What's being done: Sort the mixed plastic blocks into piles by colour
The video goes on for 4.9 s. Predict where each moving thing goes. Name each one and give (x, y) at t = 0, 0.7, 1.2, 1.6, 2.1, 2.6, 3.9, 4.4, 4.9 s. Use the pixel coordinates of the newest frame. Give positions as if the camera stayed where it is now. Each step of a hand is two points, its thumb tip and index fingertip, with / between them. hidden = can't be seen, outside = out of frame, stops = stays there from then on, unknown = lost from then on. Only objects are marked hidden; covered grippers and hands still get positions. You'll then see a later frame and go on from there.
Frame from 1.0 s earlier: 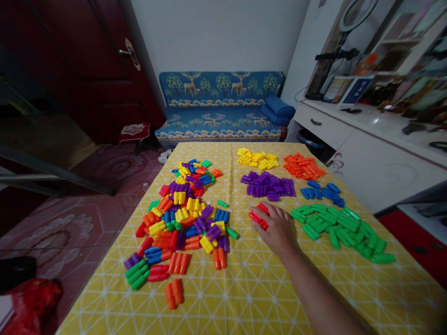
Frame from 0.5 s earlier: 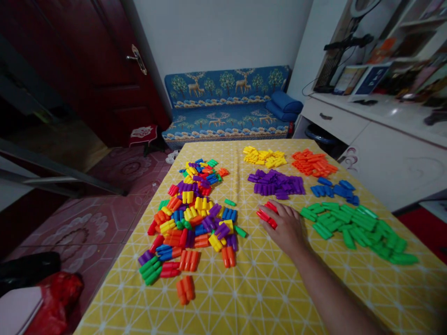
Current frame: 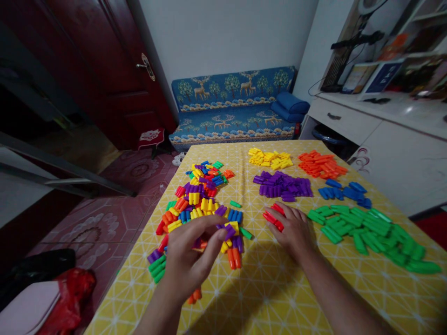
small green block: (246, 233) (246, 233) (260, 226) hidden hidden hidden hidden hidden hidden
purple block: (238, 244) (238, 244) (238, 244) (236, 218) (240, 220) (240, 220) hidden hidden hidden
orange block: (234, 258) (234, 258) (234, 258) (234, 258) (231, 213) (225, 211) hidden hidden hidden
purple block: (226, 230) (226, 218) (225, 217) (212, 200) (221, 206) (220, 217) (216, 217) (229, 216) (291, 188)
left hand: (226, 235)/(227, 225) (220, 215)/(228, 204) (215, 208)/(219, 201) (216, 203)/(214, 193) (222, 204)/(224, 198) (236, 213)/(233, 213) (199, 196)/(221, 193) (212, 198)/(233, 197) (229, 213)/(234, 209)
right hand: (271, 220)/(266, 209) (272, 220)/(267, 209) (264, 230)/(254, 219) (237, 222)/(232, 215) (239, 221)/(236, 212) (237, 223)/(234, 215) (253, 209)/(248, 202) (231, 220)/(225, 209) (294, 184)/(295, 179)

